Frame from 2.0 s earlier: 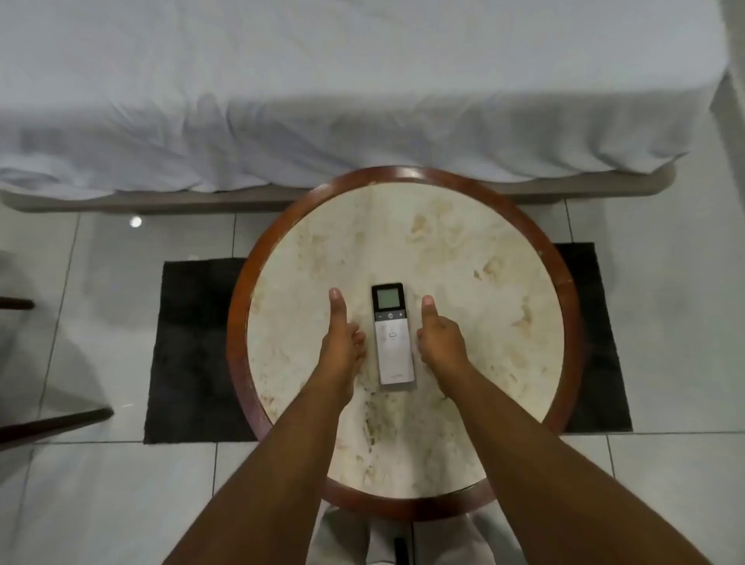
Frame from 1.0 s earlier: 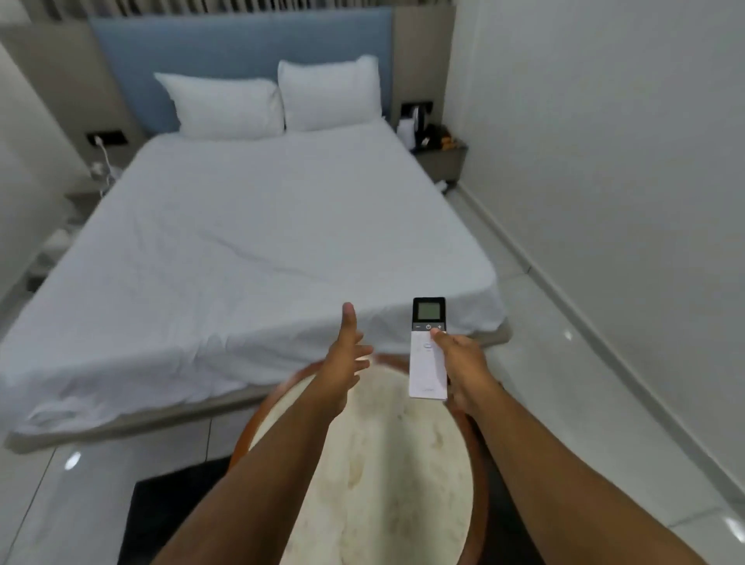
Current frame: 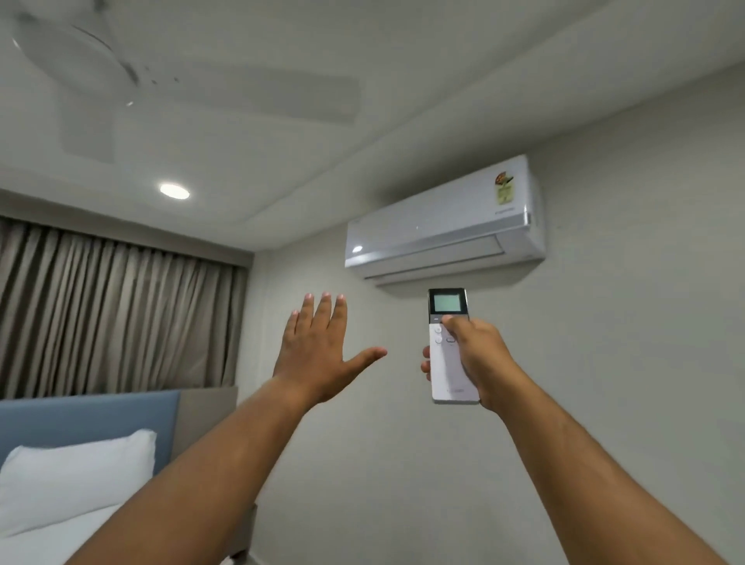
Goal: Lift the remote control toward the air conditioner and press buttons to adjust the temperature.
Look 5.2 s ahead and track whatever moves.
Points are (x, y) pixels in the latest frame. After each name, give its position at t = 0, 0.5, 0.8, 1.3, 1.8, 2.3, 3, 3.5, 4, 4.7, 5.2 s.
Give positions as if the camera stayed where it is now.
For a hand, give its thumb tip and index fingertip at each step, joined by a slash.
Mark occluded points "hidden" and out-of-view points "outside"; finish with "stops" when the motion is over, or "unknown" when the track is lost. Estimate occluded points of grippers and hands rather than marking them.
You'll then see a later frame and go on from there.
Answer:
white and black remote control: (452, 346) (466, 323) (469, 322) (482, 316) (483, 310) (482, 308) (465, 316) (452, 320) (452, 317) (451, 325) (449, 328)
left hand: (379, 347)/(337, 292) (401, 327)/(360, 269) (404, 326)/(362, 267) (409, 318)/(369, 260) (412, 314)/(368, 257) (408, 314)/(364, 255) (387, 318)/(345, 263) (370, 319)/(330, 266) (368, 318)/(329, 264) (369, 323)/(331, 268) (366, 324)/(328, 270)
right hand: (446, 322)/(437, 334) (461, 312)/(456, 313) (461, 305)/(457, 312) (481, 304)/(468, 312) (483, 300)/(471, 306) (481, 297)/(470, 304) (465, 301)/(455, 309) (451, 309)/(445, 317) (450, 304)/(445, 313) (450, 315)/(444, 322) (449, 315)/(443, 322)

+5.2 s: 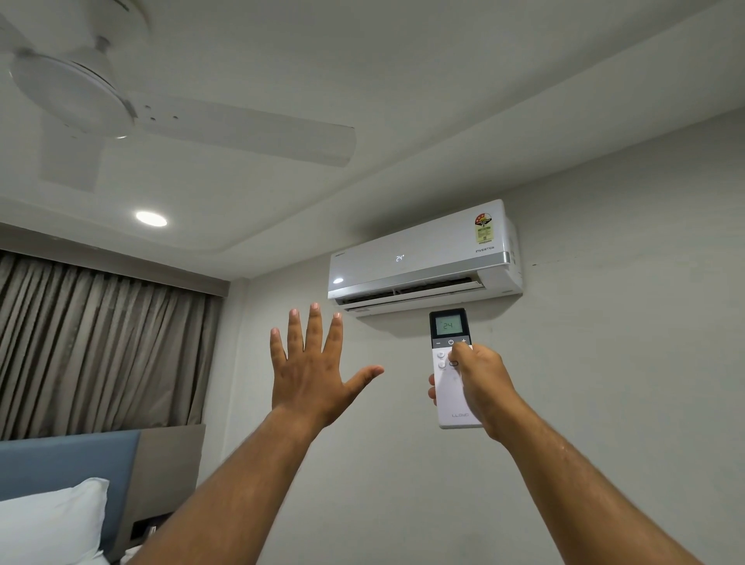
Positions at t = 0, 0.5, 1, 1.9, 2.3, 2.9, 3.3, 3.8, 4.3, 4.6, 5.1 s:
left hand: (376, 365)/(334, 309) (372, 365)/(329, 309) (366, 366)/(325, 309) (370, 371)/(332, 311) (375, 370)/(335, 310) (376, 376)/(337, 314) (373, 376)/(334, 315) (370, 377)/(333, 316) (364, 377)/(327, 317) stops

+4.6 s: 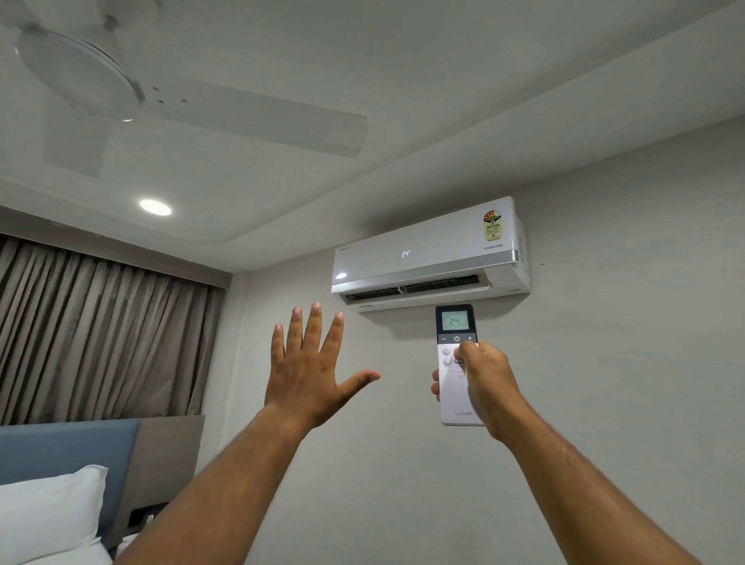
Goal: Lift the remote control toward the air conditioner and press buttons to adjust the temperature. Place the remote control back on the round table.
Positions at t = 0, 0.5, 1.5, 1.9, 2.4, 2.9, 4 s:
white and black remote control: (459, 365) (457, 367) (460, 372) (452, 378) (326, 388) (107, 555) hidden
left hand: (372, 371)/(334, 309) (371, 370)/(334, 310) (374, 375)/(336, 316) (371, 369)/(334, 323) (296, 372)/(311, 386) (54, 560)/outside unknown
right hand: (460, 354)/(452, 359) (456, 356)/(449, 361) (459, 363)/(451, 367) (452, 350)/(441, 369) (335, 353)/(321, 375) (121, 526)/(86, 554) unknown

